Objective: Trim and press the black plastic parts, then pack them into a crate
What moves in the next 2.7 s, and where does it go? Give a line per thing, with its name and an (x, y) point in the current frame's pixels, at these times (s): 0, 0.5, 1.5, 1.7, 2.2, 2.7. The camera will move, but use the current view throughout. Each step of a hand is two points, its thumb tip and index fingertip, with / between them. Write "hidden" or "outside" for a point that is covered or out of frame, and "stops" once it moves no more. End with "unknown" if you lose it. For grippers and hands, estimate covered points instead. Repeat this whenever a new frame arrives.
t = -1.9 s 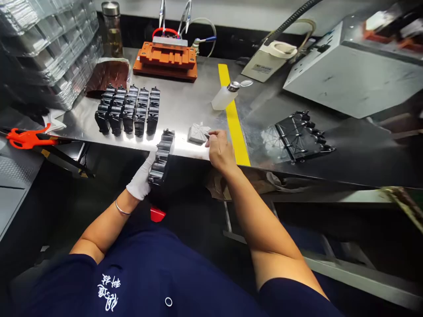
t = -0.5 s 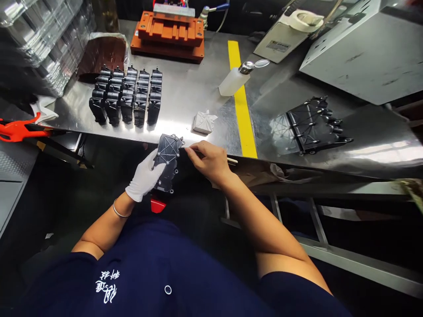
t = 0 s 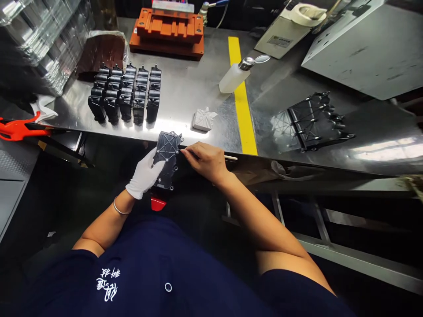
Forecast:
slim metal trimming knife: (209, 153) (208, 148) (209, 143) (210, 142) (209, 142) (207, 150)

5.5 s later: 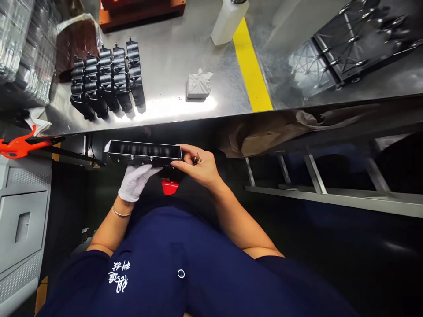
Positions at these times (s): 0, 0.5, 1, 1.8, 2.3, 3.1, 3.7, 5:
black plastic housing part: (144, 153) (123, 148) (123, 161) (114, 153) (135, 156) (157, 173) (146, 189) (159, 175)
slim metal trimming knife: (196, 159) (173, 162) (167, 165) (174, 167) (178, 172) (187, 143) (205, 146) (194, 145)
left hand: (150, 163)/(151, 155) (140, 146)/(124, 132) (150, 154)/(126, 138) (133, 155)/(115, 140) (134, 151)/(136, 152) (164, 178)/(161, 162) (148, 185)/(157, 182) (163, 175)/(158, 162)
right hand: (170, 163)/(171, 147) (167, 159)/(165, 157) (163, 162)/(162, 162) (164, 167)/(161, 165) (168, 173)/(166, 171) (172, 143)/(172, 143) (183, 166)/(183, 160) (186, 148)/(181, 154)

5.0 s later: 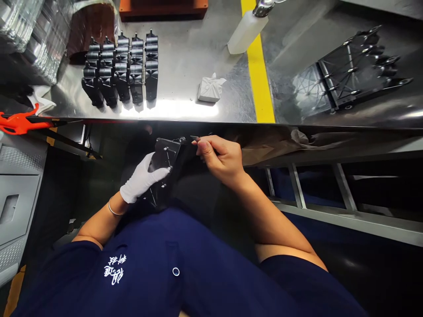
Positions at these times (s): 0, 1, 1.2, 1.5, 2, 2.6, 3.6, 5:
black plastic housing part: (163, 170) (169, 169) (169, 168) (164, 166) (173, 178) (164, 183) (165, 182) (154, 161)
slim metal trimming knife: (205, 144) (215, 161) (215, 162) (208, 159) (204, 163) (205, 170) (202, 175) (185, 161)
left hand: (169, 170)/(163, 157) (168, 186)/(159, 156) (169, 185)/(158, 157) (161, 173)/(156, 157) (160, 183)/(168, 170) (161, 182)/(165, 168) (164, 177)/(168, 166) (155, 159)/(160, 153)
right hand: (197, 145)/(189, 151) (184, 178)/(203, 173) (183, 177)/(201, 174) (197, 161)/(196, 167) (192, 162)/(195, 169) (186, 197)/(190, 175) (189, 189)/(205, 181) (182, 159)/(179, 160)

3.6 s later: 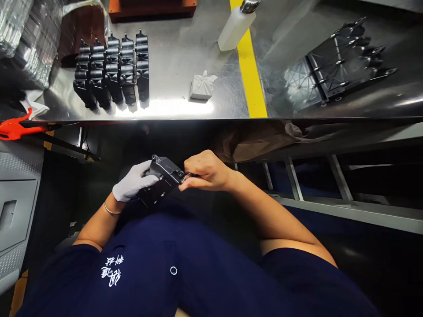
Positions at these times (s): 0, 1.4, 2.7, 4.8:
black plastic housing part: (161, 180) (150, 160) (153, 162) (177, 152)
slim metal trimming knife: (196, 173) (180, 159) (186, 174) (219, 158)
left hand: (159, 176)/(164, 165) (151, 158)/(156, 153) (156, 179)/(159, 160) (156, 171)/(165, 170)
right hand: (183, 187)/(200, 179) (177, 158)/(174, 159) (182, 173)/(178, 179) (202, 155)/(201, 140)

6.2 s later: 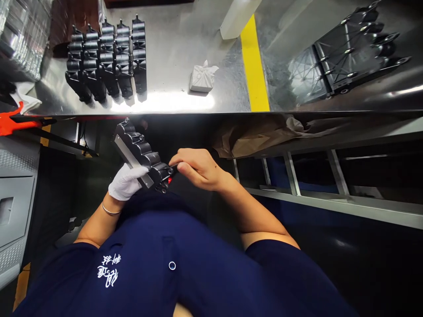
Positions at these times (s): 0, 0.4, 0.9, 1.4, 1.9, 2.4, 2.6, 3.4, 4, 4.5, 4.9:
black plastic housing part: (143, 157) (146, 158) (151, 161) (153, 164) (143, 156) (141, 155) (142, 156) (147, 158) (146, 158) (149, 161) (130, 154)
slim metal trimming knife: (184, 165) (188, 171) (191, 148) (197, 147) (188, 148) (181, 150) (177, 156) (183, 160) (185, 161) (185, 144) (186, 163)
left hand: (148, 168)/(150, 149) (152, 167)/(156, 156) (150, 156)/(155, 152) (149, 156)/(154, 154) (141, 150)/(146, 147) (142, 156)/(147, 145) (143, 157)/(149, 145) (146, 157)/(152, 145) (149, 155)/(152, 145) (152, 164)/(154, 155) (149, 159)/(138, 144)
right hand: (175, 170)/(170, 167) (168, 184)/(182, 175) (181, 153)/(179, 159) (175, 159)/(184, 161) (184, 144)/(172, 152) (181, 145)/(169, 158) (171, 154)/(168, 163) (175, 159)/(170, 164) (175, 159)/(171, 163) (181, 141)/(175, 148) (174, 160)/(171, 170)

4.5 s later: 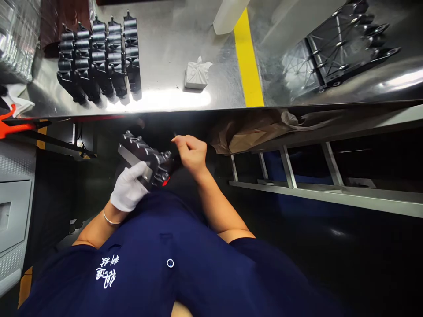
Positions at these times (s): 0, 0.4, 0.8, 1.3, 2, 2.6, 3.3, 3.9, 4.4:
black plastic housing part: (145, 160) (126, 154) (120, 153) (123, 155) (128, 154) (127, 155) (141, 157) (143, 158) (144, 159)
slim metal trimming knife: (181, 142) (182, 161) (181, 162) (182, 159) (190, 162) (188, 162) (201, 160) (202, 159) (201, 163)
left hand: (149, 163)/(150, 155) (145, 159)/(134, 144) (146, 164)/(133, 146) (148, 166)/(136, 150) (149, 160)/(144, 149) (151, 160)/(147, 155) (156, 163)/(156, 159) (154, 160)/(157, 156) (152, 160)/(154, 156)
right hand: (177, 139)/(171, 146) (169, 159)/(168, 168) (167, 161)/(172, 173) (167, 156)/(168, 164) (169, 155)/(168, 160) (169, 156)/(168, 162) (176, 179)/(184, 180) (171, 173)/(181, 174) (173, 182)/(184, 184)

